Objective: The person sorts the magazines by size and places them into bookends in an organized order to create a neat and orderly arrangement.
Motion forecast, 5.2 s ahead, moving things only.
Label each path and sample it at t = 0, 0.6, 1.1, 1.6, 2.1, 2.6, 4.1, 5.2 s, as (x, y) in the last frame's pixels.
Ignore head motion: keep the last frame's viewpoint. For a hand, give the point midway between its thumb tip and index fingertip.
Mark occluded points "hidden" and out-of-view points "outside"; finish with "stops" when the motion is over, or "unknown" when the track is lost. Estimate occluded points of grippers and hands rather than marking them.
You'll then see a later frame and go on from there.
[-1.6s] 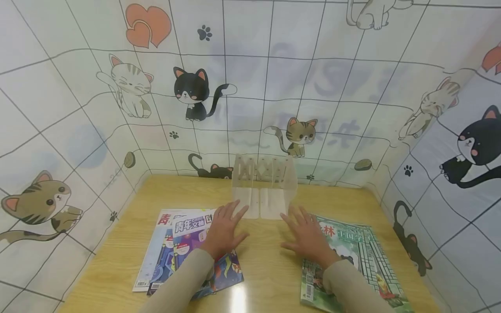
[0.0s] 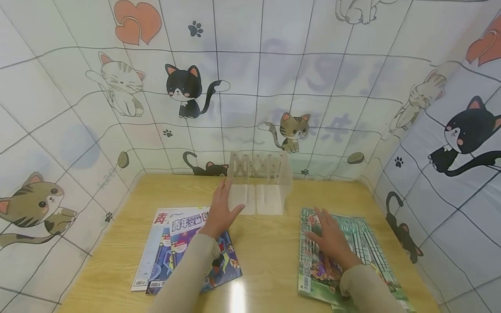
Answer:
green illustrated magazine: (335, 256) (335, 256) (335, 256) (334, 256) (331, 255) (327, 259) (324, 254) (318, 230)
left hand: (240, 191) (240, 187) (239, 183) (239, 179) stops
right hand: (314, 220) (331, 223) (339, 231) (347, 233) (353, 235) (355, 236) (360, 234) (353, 218)

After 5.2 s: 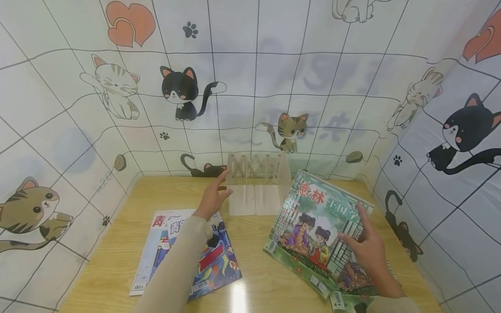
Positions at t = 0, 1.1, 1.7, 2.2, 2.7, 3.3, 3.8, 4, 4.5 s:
green illustrated magazine: (317, 231) (308, 209) (300, 202) (294, 197) (294, 194) (287, 187) (282, 182) (280, 181) (276, 178)
right hand: (353, 219) (337, 208) (324, 201) (317, 195) (314, 193) (305, 187) (296, 182) (292, 182) (280, 183)

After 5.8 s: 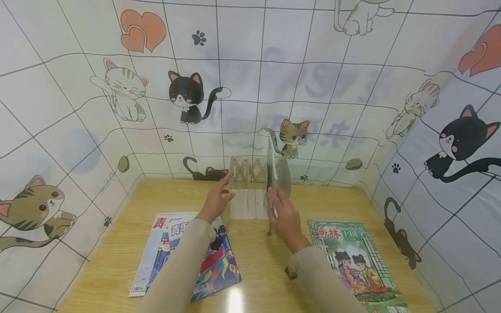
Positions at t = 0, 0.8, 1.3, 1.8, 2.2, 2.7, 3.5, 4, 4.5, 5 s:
right hand: (272, 198) (276, 206) (281, 212) (287, 218) (293, 222) (303, 226) (315, 232) (322, 234) (328, 238) (335, 240)

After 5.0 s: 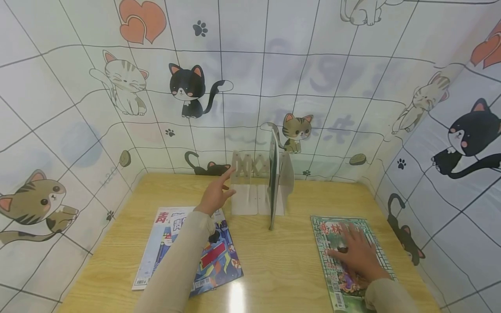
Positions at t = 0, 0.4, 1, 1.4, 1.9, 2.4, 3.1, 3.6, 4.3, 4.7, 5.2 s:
green illustrated magazine: (358, 263) (358, 263) (355, 264) (352, 263) (347, 262) (344, 261) (340, 262) (335, 264) (332, 265) (331, 262) (330, 255)
right hand: (338, 237) (346, 237) (357, 237) (362, 238) (365, 240) (368, 241) (365, 240) (365, 243) (364, 247) (367, 242) (365, 236)

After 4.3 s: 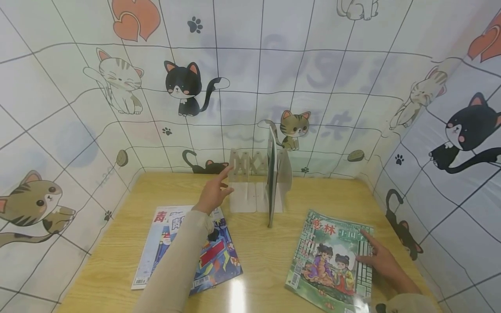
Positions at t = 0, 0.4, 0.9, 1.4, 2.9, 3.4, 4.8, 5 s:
green illustrated magazine: (331, 262) (330, 259) (328, 251) (325, 241) (316, 216) (319, 214) (312, 203) (311, 202)
right hand: (362, 243) (365, 239) (363, 233) (360, 225) (346, 213) (348, 213) (334, 205) (333, 206)

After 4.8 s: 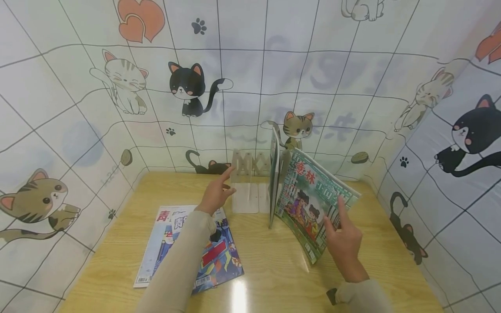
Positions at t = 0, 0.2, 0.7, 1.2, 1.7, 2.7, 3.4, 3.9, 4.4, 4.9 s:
green illustrated magazine: (314, 204) (313, 203) (307, 198) (303, 197) (302, 197) (294, 188) (286, 181) (282, 178) (278, 177) (277, 177)
right hand: (337, 207) (335, 208) (325, 204) (322, 207) (320, 220) (308, 209) (293, 197) (286, 193) (282, 195) (281, 196)

